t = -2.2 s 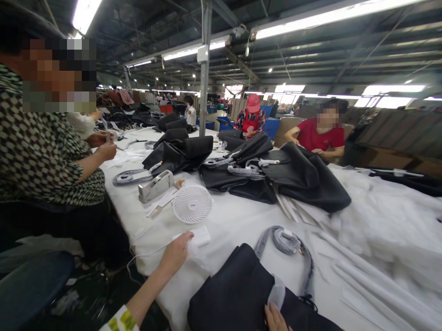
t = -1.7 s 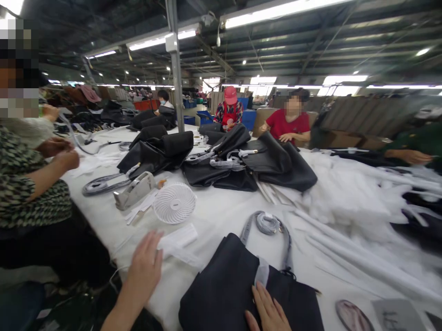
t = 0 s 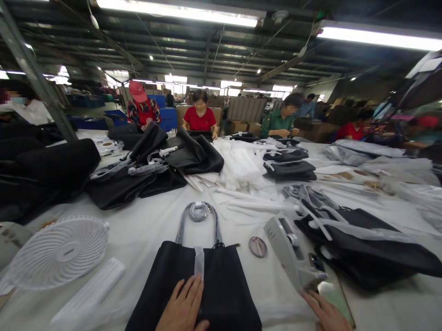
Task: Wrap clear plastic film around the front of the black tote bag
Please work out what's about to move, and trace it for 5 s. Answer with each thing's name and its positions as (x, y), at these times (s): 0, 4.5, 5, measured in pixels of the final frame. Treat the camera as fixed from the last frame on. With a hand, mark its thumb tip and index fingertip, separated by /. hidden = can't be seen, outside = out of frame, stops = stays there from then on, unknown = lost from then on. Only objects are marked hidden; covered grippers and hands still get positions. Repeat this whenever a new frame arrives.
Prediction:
white foam sheet: hidden (225, 185) (276, 278)

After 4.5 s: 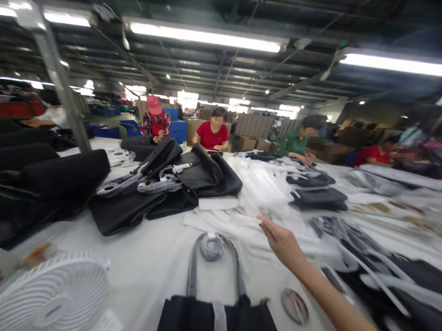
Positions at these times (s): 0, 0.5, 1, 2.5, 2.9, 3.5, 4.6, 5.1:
black tote bag: (216, 314) (216, 314) (216, 314) outside outside outside outside outside
white foam sheet: (257, 230) outside outside outside outside outside hidden hidden
right hand: (261, 230)/(256, 222) outside outside outside unknown

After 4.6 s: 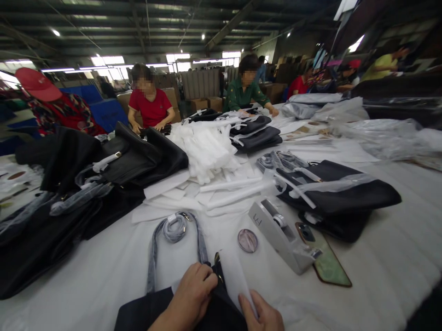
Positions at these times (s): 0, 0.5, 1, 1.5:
black tote bag: (181, 308) (181, 307) (178, 319) outside
left hand: (204, 290)/(213, 291) (225, 273)/(216, 269) (240, 307)/(238, 290) (248, 291)/(235, 291)

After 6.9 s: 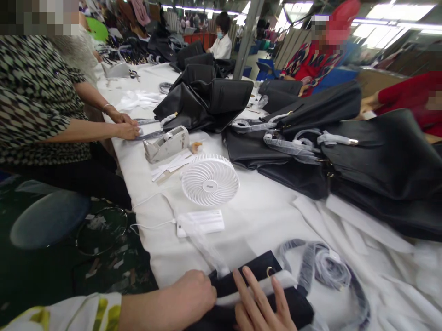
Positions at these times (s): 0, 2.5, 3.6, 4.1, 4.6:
black tote bag: (252, 299) outside outside outside outside
white foam sheet: (252, 290) hidden (240, 261) stops
left hand: (206, 304)/(206, 308) outside/(268, 303) outside outside outside

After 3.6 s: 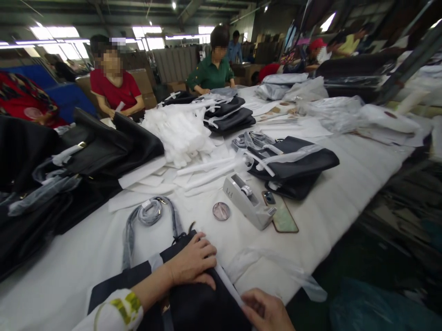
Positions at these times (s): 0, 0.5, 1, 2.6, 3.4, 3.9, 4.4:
black tote bag: (169, 294) (170, 293) (162, 298) (162, 298) (162, 298) (151, 293) (106, 328)
clear plastic film strip: (276, 263) (276, 263) (276, 263) (304, 243) outside outside outside
white foam sheet: (228, 283) (223, 277) (219, 271) (191, 242) stops
left hand: (216, 291)/(213, 268) (224, 282)/(212, 268) (223, 287)/(218, 258) (225, 314)/(218, 278) unknown

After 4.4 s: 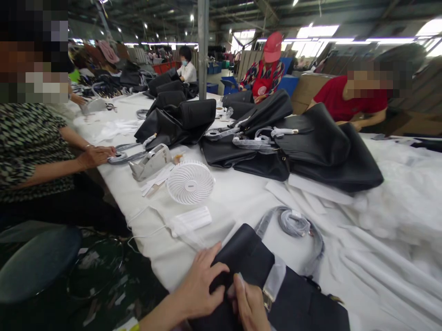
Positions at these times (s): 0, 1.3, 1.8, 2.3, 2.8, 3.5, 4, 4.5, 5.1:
black tote bag: (262, 285) (274, 315) stops
clear plastic film strip: (235, 287) (201, 250) (186, 238) (188, 241) (186, 230) (236, 308) outside outside outside
left hand: (217, 288)/(230, 271) (204, 231)/(202, 234) (165, 201)/(174, 200) (197, 231)/(202, 225) (200, 238)/(211, 229) unknown

